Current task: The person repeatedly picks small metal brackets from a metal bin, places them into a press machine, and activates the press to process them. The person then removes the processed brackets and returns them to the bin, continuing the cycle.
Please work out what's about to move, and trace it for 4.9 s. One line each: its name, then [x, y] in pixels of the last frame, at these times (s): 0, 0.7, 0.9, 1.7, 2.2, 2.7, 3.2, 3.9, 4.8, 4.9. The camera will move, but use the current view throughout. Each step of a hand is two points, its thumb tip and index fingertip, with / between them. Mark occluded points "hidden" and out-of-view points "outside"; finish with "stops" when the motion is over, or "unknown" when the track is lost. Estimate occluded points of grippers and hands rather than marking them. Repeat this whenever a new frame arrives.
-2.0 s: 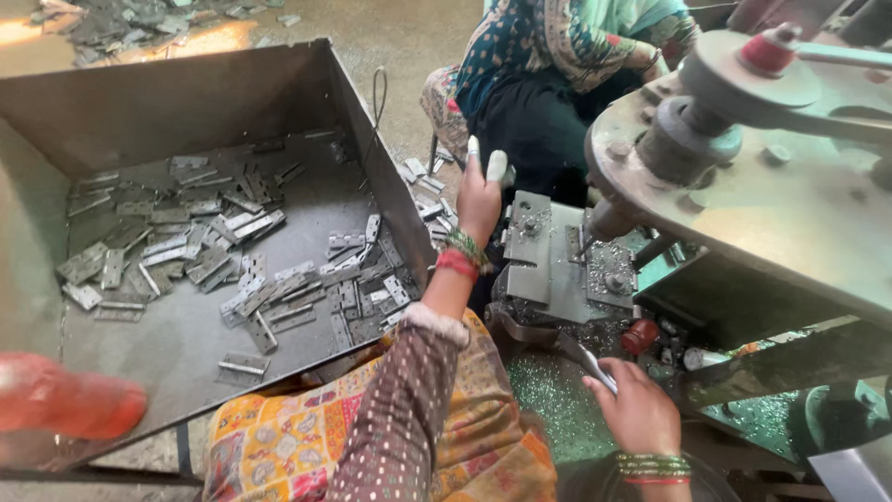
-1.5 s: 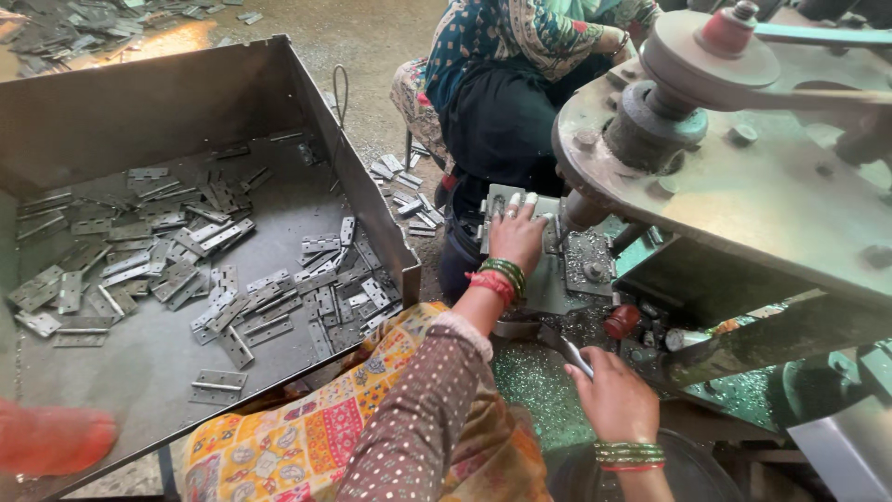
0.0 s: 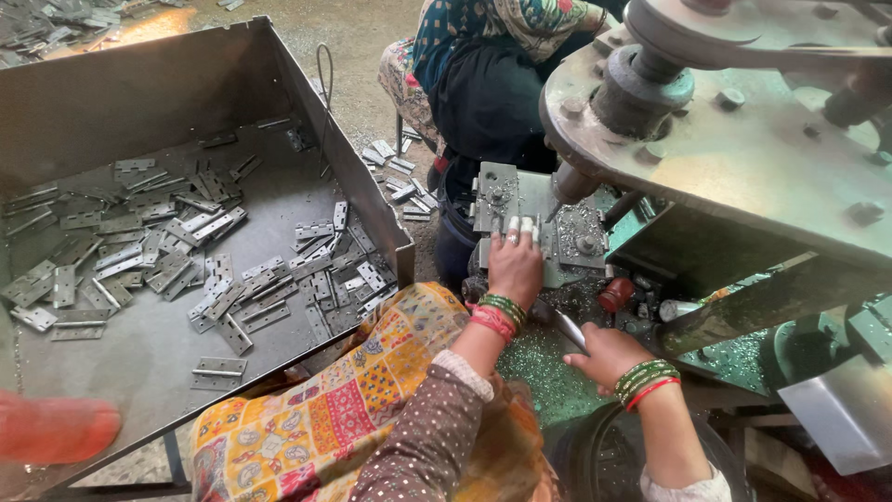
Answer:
metal press lever handle: [564, 323] [561, 346] [552, 368] [558, 353] [557, 349] [559, 349] [558, 351] [542, 371] [558, 344] [557, 342]
small metal hinge bracket: [544, 237] [544, 232] [542, 236] [537, 221] [539, 225] [540, 222] [536, 204] [531, 209] [543, 232] [539, 234]
right hand: [566, 358]/[588, 351] [564, 385]/[585, 383] [550, 394]/[566, 391] [558, 387]/[580, 388] [554, 382]/[577, 383] [558, 383]/[582, 385] [560, 389]/[583, 389] [541, 396]/[557, 392] [555, 368]/[575, 358] [556, 368]/[575, 357]

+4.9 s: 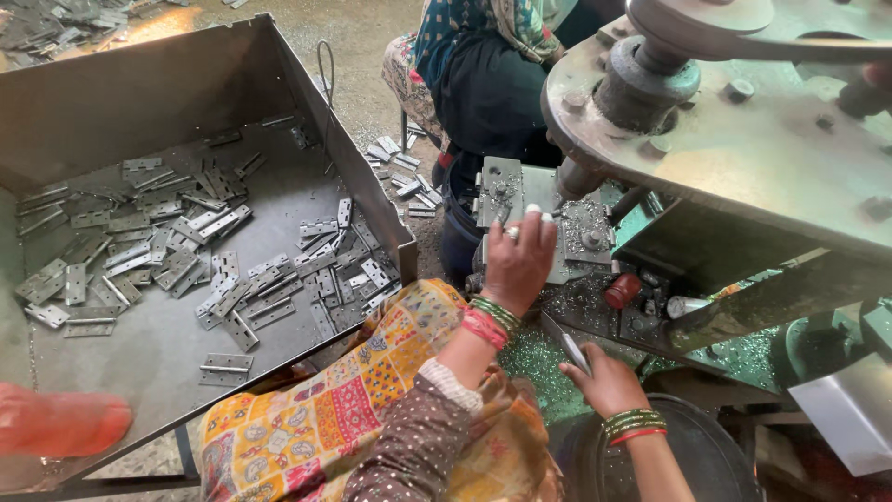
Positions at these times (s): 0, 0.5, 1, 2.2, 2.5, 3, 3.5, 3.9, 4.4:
metal press lever handle: [563, 339] [567, 346] [554, 369] [561, 339] [556, 332] [558, 331] [554, 332] [556, 344] [559, 346]
small metal hinge bracket: [545, 230] [551, 257] [547, 221] hidden hidden hidden hidden hidden hidden
small metal hinge bracket: hidden hidden hidden hidden hidden [354, 260] [342, 258] [399, 215] [511, 244]
left hand: [548, 241]/[546, 235] [548, 287]/[541, 255] [539, 249]/[538, 239] [479, 259]/[466, 242] [365, 275]/[353, 253] [370, 281]/[367, 265] [341, 260]/[336, 255] [408, 229]/[393, 211] [529, 259]/[501, 230]
right hand: [563, 365]/[581, 354] [561, 370]/[581, 356] [555, 393]/[570, 391] [562, 375]/[584, 376] [562, 374]/[584, 372] [564, 371]/[585, 374] [561, 372]/[582, 377] [557, 375]/[582, 380] [554, 377]/[583, 381]

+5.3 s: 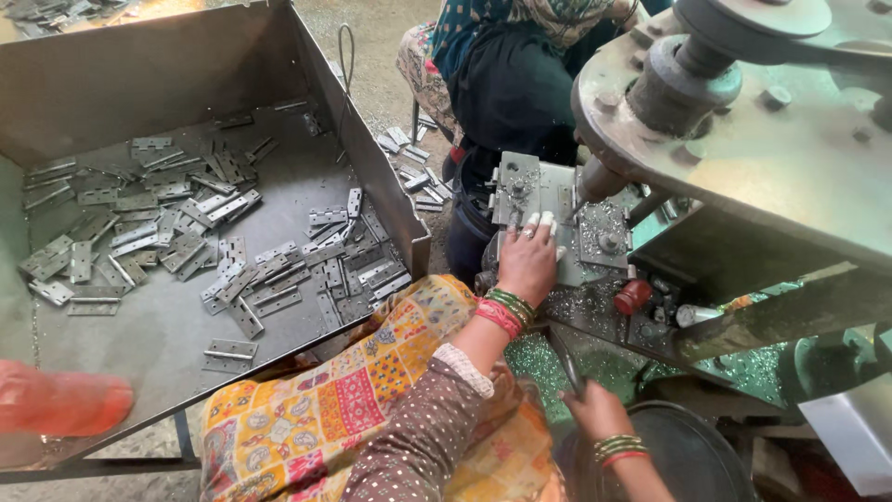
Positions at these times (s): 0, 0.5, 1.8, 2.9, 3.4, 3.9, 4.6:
metal press lever handle: [566, 361] [576, 349] [577, 349] [575, 354] [576, 353] [578, 347] [561, 370]
small metal hinge bracket: [553, 223] [561, 210] [564, 244] [558, 251] [564, 233] [560, 229] [557, 236]
left hand: [561, 244]/[553, 220] [572, 254]/[553, 228] [567, 273]/[560, 253] [567, 273]/[555, 255] [553, 263]/[554, 243] [550, 257]/[550, 242] [550, 258]/[553, 236]
right hand: [561, 391]/[582, 394] [569, 381]/[599, 389] [568, 380]/[598, 387] [568, 380]/[597, 387] [569, 382]/[594, 387] [572, 379]/[596, 381] [561, 396]/[578, 397]

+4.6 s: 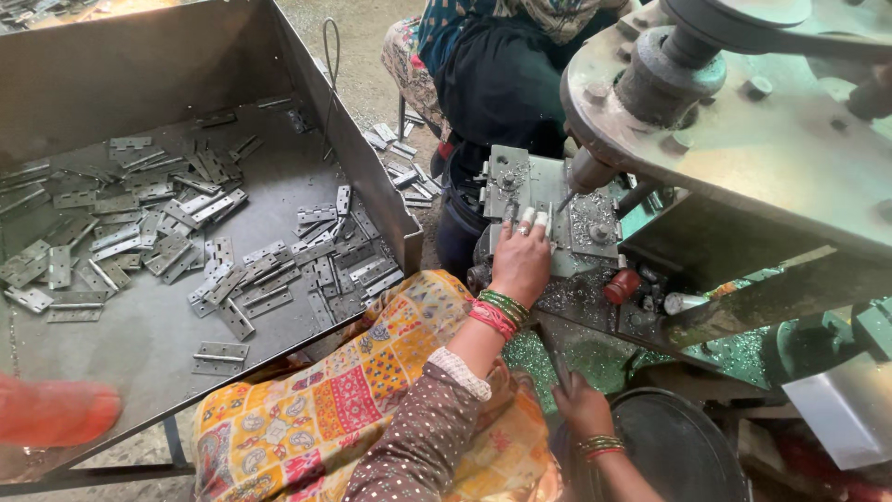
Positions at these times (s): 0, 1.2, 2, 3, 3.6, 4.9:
metal press lever handle: [555, 357] [562, 344] [568, 336] [576, 335] [563, 341] [574, 335]
small metal hinge bracket: [551, 223] [555, 191] [553, 236] [564, 229] [557, 200] hidden
left hand: [544, 245]/[547, 223] [545, 229]/[546, 223] [548, 272]/[548, 255] [560, 258]/[554, 240] [548, 230]/[546, 223] [539, 218]/[538, 207]
right hand: [555, 382]/[572, 382] [555, 373]/[575, 377] [569, 360]/[590, 369] [569, 357]/[591, 367] [558, 372]/[582, 379] [572, 361]/[597, 369]

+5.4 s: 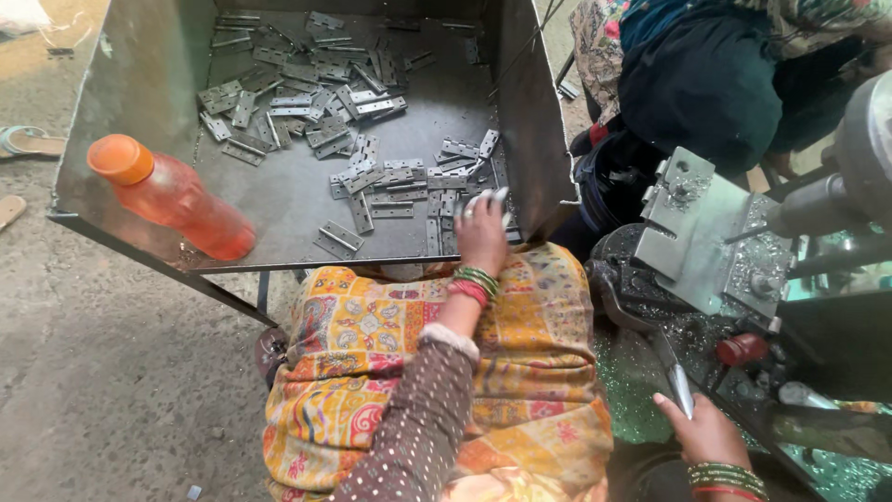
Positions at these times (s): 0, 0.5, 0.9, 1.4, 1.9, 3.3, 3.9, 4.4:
metal press lever handle: [668, 363] [670, 359] [665, 365] [665, 376] [667, 378] [657, 376] [652, 381] [663, 381]
small metal hinge bracket: hidden [489, 216] [483, 213] [708, 265] [709, 269] [717, 225] [722, 220] [704, 271]
left hand: [504, 216]/[500, 193] [488, 229]/[487, 221] [469, 225]/[471, 211] [685, 288]/[696, 262] [687, 301]/[692, 278] [691, 260]/[688, 256] [703, 260]/[689, 257] [686, 307]/[683, 297]
right hand: [658, 399]/[680, 410] [656, 393]/[676, 411] [652, 392]/[673, 411] [653, 394]/[675, 415] [646, 399]/[672, 421] [639, 408]/[662, 425] [636, 409]/[658, 422] [651, 403]/[669, 421]

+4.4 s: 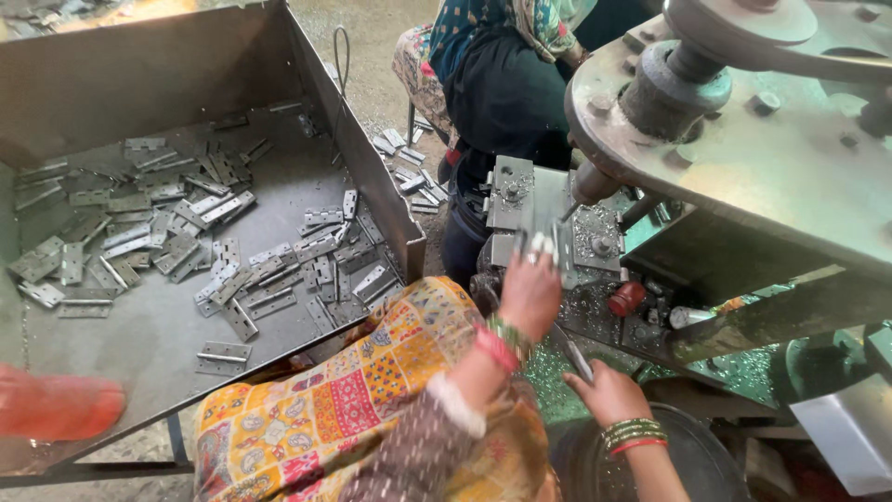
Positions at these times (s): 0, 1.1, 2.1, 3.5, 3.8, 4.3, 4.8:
metal press lever handle: [571, 350] [575, 348] [571, 350] [563, 367] [566, 359] [567, 362] [577, 341]
small metal hinge bracket: [555, 247] [554, 229] [552, 243] [552, 216] [556, 217] [552, 201] hidden
left hand: [553, 283]/[550, 274] [551, 267]/[548, 248] [548, 279]/[558, 247] [556, 234]/[546, 217] [547, 253]/[546, 239] [554, 238]/[549, 232] [487, 258]/[478, 236]

